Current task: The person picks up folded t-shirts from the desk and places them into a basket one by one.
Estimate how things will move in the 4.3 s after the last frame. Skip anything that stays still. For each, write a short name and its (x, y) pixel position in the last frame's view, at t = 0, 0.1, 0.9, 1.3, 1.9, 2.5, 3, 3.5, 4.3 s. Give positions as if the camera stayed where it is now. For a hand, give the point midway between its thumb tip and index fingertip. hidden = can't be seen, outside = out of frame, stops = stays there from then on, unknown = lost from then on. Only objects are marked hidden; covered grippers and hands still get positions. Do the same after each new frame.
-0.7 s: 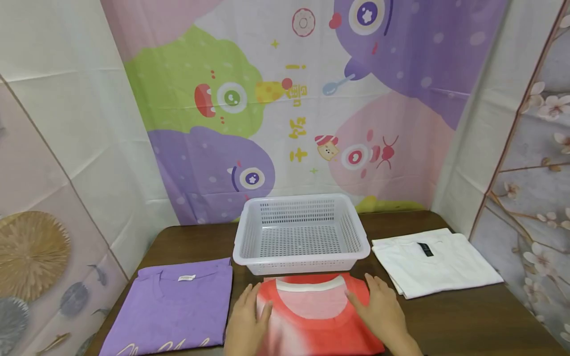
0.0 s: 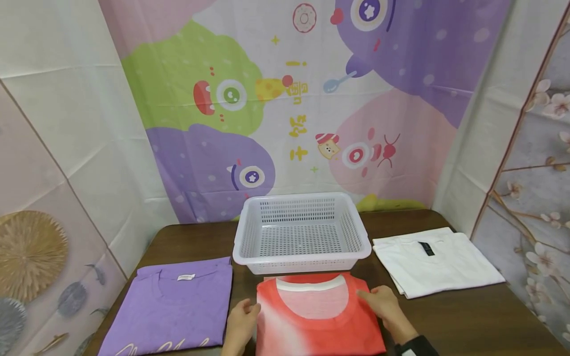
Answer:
red and white folded t-shirt: (317, 318) (317, 318) (315, 323) (314, 323) (315, 324) (314, 322) (315, 320) (314, 316) (312, 307)
left hand: (253, 295) (256, 295) (262, 308) (263, 306) (265, 304) (266, 299) (267, 295) (267, 294) (264, 286)
right hand: (356, 291) (354, 291) (347, 301) (347, 295) (343, 297) (341, 292) (341, 292) (343, 290) (343, 282)

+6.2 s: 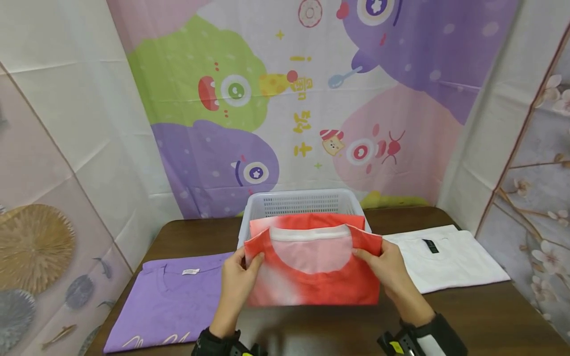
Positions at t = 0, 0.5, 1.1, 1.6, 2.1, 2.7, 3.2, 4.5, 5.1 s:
red and white folded t-shirt: (313, 263) (312, 252) (309, 242) (311, 233) (307, 225) (307, 216) (309, 214) (305, 228) (305, 229)
left hand: (260, 251) (259, 241) (258, 231) (259, 221) (257, 213) (258, 206) (262, 206) (264, 229) (264, 233)
right hand: (351, 241) (348, 232) (347, 223) (348, 214) (345, 207) (345, 196) (346, 198) (341, 222) (339, 224)

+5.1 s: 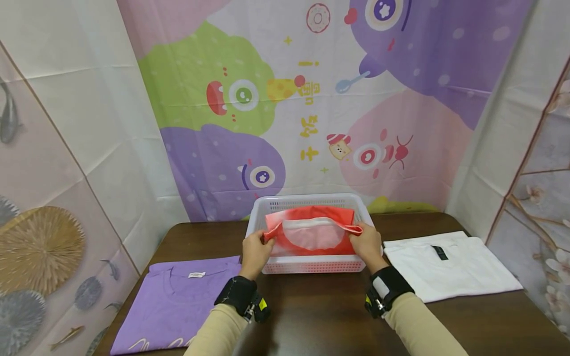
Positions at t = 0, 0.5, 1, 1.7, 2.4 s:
right hand: (346, 229) (340, 237) (337, 234) (339, 231) (324, 234)

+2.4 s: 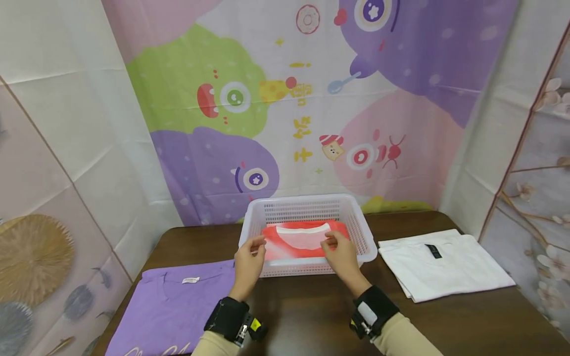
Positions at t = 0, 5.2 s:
purple folded t-shirt: (178, 310) (248, 325)
right hand: (319, 236) (298, 329)

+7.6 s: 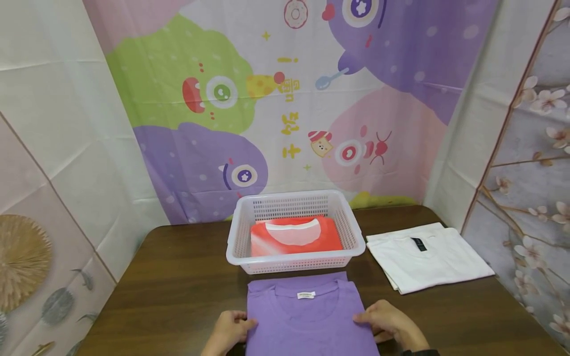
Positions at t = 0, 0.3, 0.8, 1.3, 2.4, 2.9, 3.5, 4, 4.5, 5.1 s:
left hand: (252, 312) (251, 307) (255, 298) (257, 297) (262, 295) (265, 297) (263, 295) (259, 293) stops
right hand: (350, 315) (352, 308) (341, 291) (336, 288) (335, 286) (334, 282) (336, 282) (341, 284) (345, 285) (348, 283)

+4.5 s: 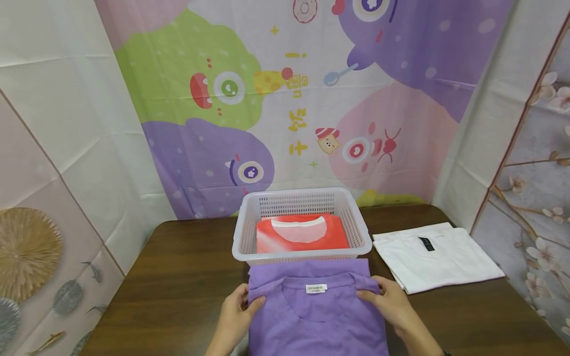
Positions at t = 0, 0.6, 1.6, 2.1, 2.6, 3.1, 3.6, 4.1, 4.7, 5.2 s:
purple folded t-shirt: (317, 312) (317, 309) (316, 297) (318, 287) (316, 275) (315, 266) (314, 253) (310, 242) (306, 227) (305, 212)
left hand: (263, 290) (262, 287) (260, 271) (259, 264) (256, 252) (255, 245) (253, 234) (248, 224) (247, 211) (248, 195)
right hand: (351, 284) (354, 281) (358, 267) (363, 262) (362, 250) (364, 243) (362, 231) (357, 221) (353, 205) (350, 193)

